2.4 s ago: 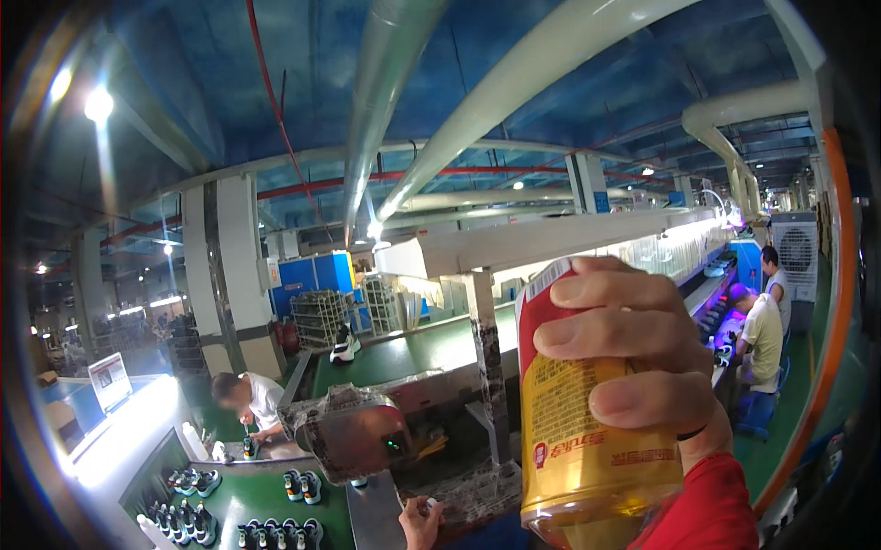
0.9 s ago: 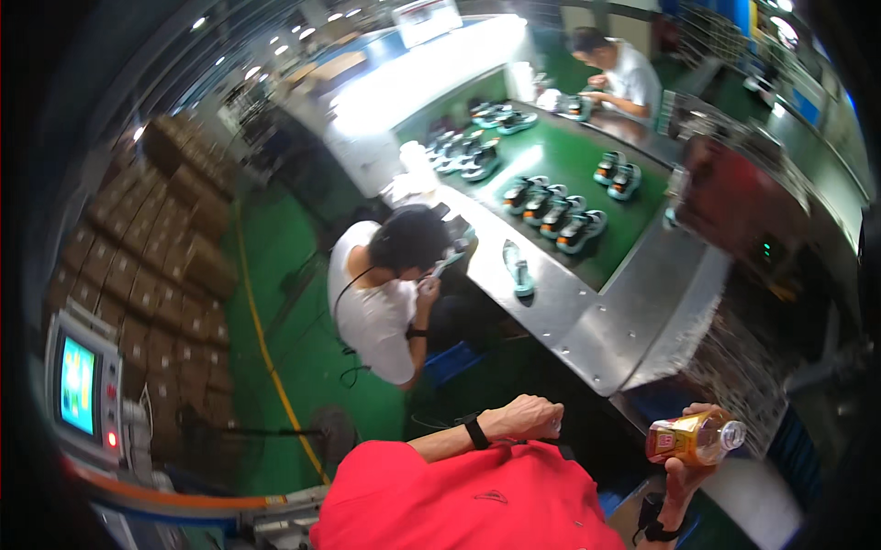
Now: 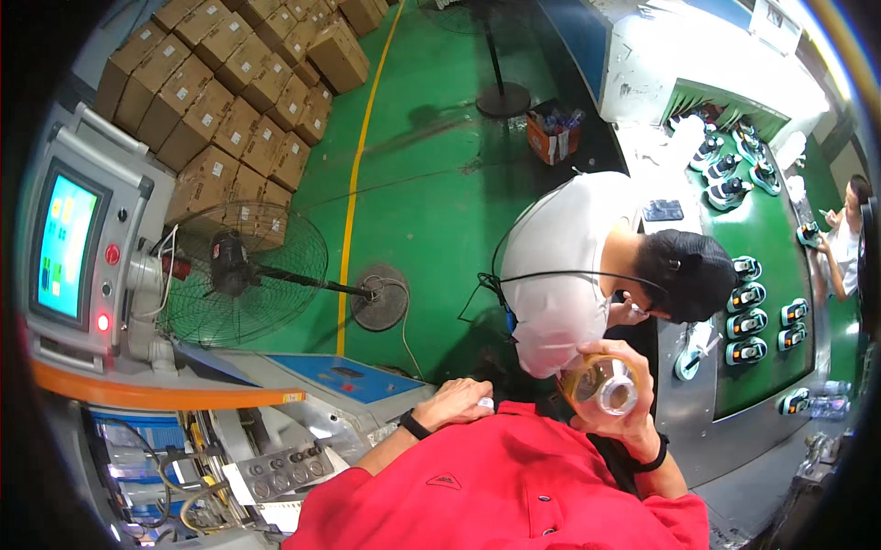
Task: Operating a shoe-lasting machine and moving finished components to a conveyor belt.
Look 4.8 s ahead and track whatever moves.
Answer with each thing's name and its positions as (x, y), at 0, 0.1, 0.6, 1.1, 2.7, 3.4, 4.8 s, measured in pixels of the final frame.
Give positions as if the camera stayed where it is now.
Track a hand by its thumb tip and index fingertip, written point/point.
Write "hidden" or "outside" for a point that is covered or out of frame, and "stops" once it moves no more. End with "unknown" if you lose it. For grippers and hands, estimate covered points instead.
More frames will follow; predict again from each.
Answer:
iced tea bottle with red and yellow label: (599, 388) (602, 356) (503, 167) (567, 108) hidden hidden hidden
small white bottle cap: (485, 403) (473, 383) (449, 268) (425, 205) hidden hidden hidden
left hand: (492, 409)/(485, 397) (479, 388)/(471, 377) (448, 271)/(447, 263) (427, 207)/(423, 207) (464, 152)/(470, 147) (456, 284)/(473, 283) (551, 479)/(560, 476)
right hand: (566, 407)/(611, 350) (563, 385)/(612, 316) (491, 172)/(525, 154) (561, 108)/(578, 104) (472, 156)/(465, 156) (421, 387)/(421, 390) (449, 419)/(447, 413)

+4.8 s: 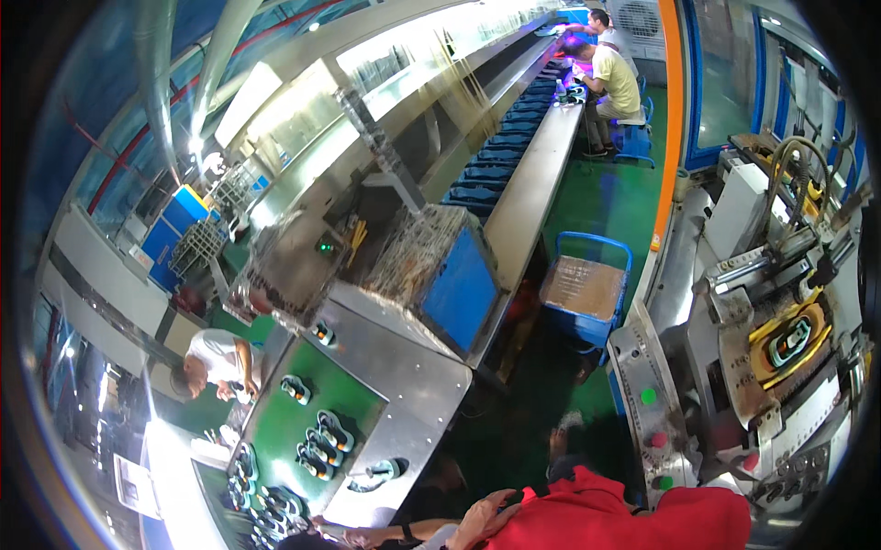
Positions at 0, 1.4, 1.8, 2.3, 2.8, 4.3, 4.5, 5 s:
black and turquoise sneaker: hidden (231, 222) (231, 222) (240, 208) (427, 210) (800, 344) (790, 342) (789, 311)
black and turquoise sneaker: (789, 341) (789, 341) (789, 341) (789, 341) (789, 341) (757, 330) (733, 321) (594, 333)
left hand: (518, 506)/(516, 493) (300, 321)/(293, 311) (222, 240)/(214, 246) (245, 223)/(236, 209) (407, 214)/(445, 174) (746, 317)/(745, 306) (702, 310)/(704, 297) (562, 350)/(560, 329)
right hand: (619, 511)/(620, 512) (381, 281)/(363, 267) (417, 259)/(412, 244) (410, 260)/(412, 246) (451, 241)/(438, 181) (816, 335)/(824, 347) (804, 330)/(810, 340) (781, 325)/(789, 323)

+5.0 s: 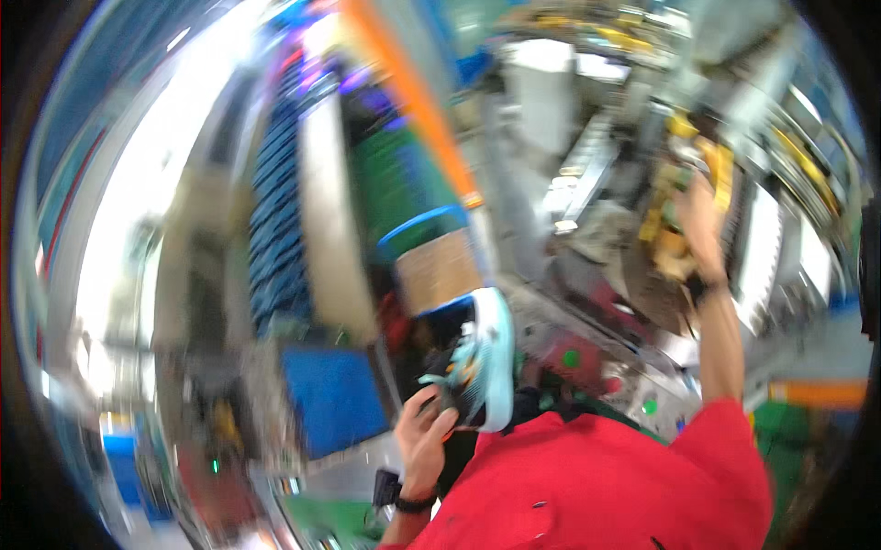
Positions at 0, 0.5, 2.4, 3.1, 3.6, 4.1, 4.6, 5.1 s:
black and turquoise sneaker: (686, 176) (695, 208) hidden hidden hidden hidden hidden hidden
black and turquoise sneaker: (476, 364) (426, 472) (298, 524) hidden hidden hidden hidden hidden
black and turquoise sneaker: hidden hidden (149, 260) (145, 319) (147, 366) (235, 411) (269, 400) (256, 383)
left hand: (455, 412)/(441, 387) (430, 485)/(422, 485) (289, 505)/(285, 507) (146, 371)/(128, 371) (144, 386)/(134, 382) (199, 430)/(199, 424) (287, 419)/(255, 416) (267, 427)/(244, 417)
right hand: (684, 194)/(691, 185) (569, 315)/(566, 310) (316, 267)/(318, 251) (274, 348)/(276, 336) (272, 352)/(273, 341) (260, 411)/(229, 369) (258, 404)/(229, 373) (259, 401)/(249, 364)

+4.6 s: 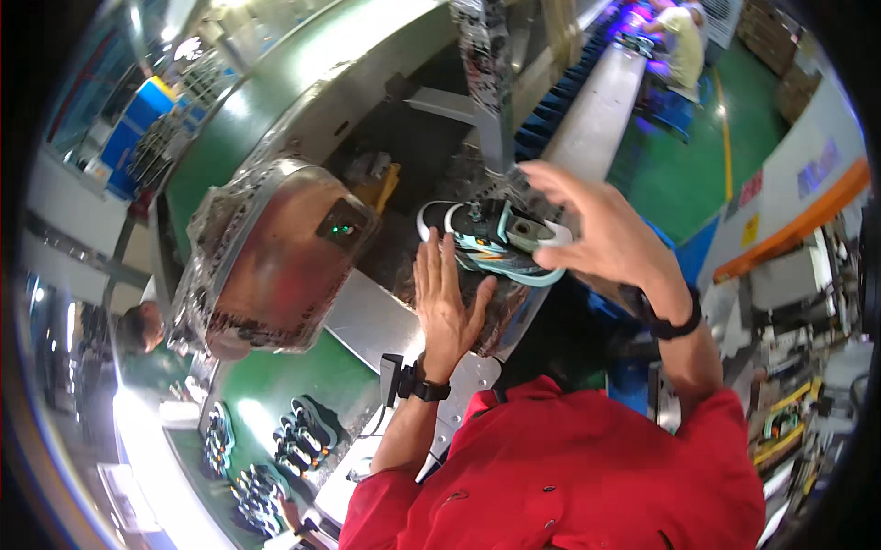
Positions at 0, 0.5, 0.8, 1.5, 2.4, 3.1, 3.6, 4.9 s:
black and turquoise sneaker: (493, 241) (531, 219) (719, 352) outside (772, 415) (789, 418) hidden hidden
black and turquoise sneaker: hidden (788, 437) (788, 437) (786, 412) (727, 387) (509, 429) (345, 399) hidden
black and turquoise sneaker: hidden hidden hidden hidden hidden outside outside (308, 29)
left hand: (491, 281)/(452, 238) (493, 279)/(462, 232) (709, 392)/(713, 346) (771, 428)/(782, 397) (698, 409)/(695, 383) (504, 437)/(499, 437) (348, 409)/(342, 414) (389, 362)/(393, 350)
right hand: (543, 254)/(533, 178) (544, 252)/(572, 203) (710, 421)/(750, 378) outside (782, 411)/(787, 419) (676, 400)/(679, 397) (511, 82)/(500, 56) outside

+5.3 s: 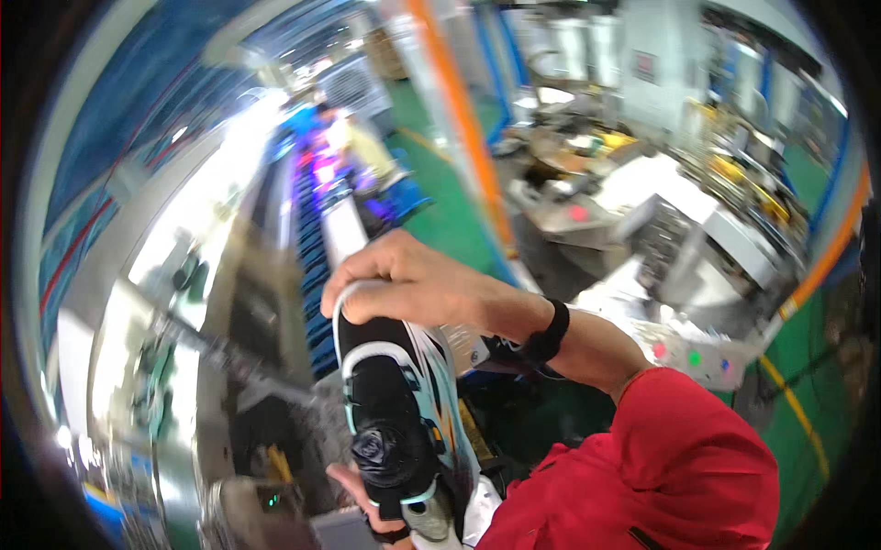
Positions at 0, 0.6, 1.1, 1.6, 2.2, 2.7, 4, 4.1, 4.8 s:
black and turquoise sneaker: (399, 412) (733, 265) (782, 258) (683, 213) (680, 206) (680, 206) hidden hidden hidden
black and turquoise sneaker: hidden (741, 216) (683, 204) (661, 231) (578, 315) (596, 326) outside outside outside
black and turquoise sneaker: hidden hidden hidden hidden hidden hidden (149, 467) (149, 467) (156, 490)
left hand: (332, 457)/(377, 426) (721, 259)/(699, 246) (687, 224)/(669, 209) (642, 268)/(631, 264) (551, 358)/(542, 355) (569, 366)/(559, 361) outside outside outside
right hand: (355, 310)/(333, 307) (742, 276)/(744, 266) (790, 267)/(797, 259) (680, 196)/(689, 196) (647, 294)/(648, 287) (679, 230)/(685, 225) (534, 141)/(522, 132) (325, 264)/(307, 258) (155, 502)/(147, 485)

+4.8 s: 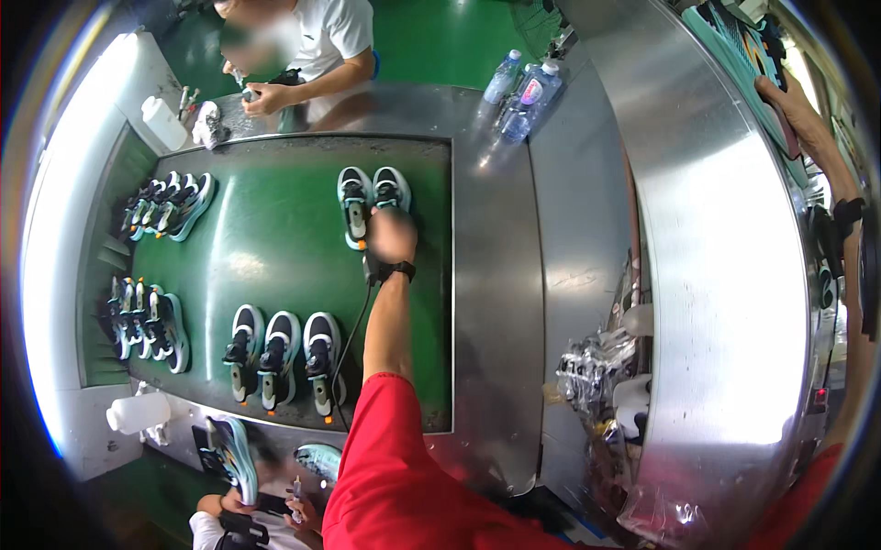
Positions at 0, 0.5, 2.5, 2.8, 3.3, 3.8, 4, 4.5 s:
black and turquoise sneaker: (746, 80) hidden outside outside outside hidden hidden hidden
black and turquoise sneaker: hidden hidden outside outside outside (348, 375) (349, 350) (349, 356)
black and turquoise sneaker: (807, 112) (807, 112) (807, 112) (807, 112) (807, 112) (807, 112) (807, 112) (743, 61)
left hand: (400, 224)/(373, 210) (485, 402)/(483, 396) outside outside outside (364, 393)/(345, 379) (358, 373)/(327, 352) (363, 388)/(333, 367)

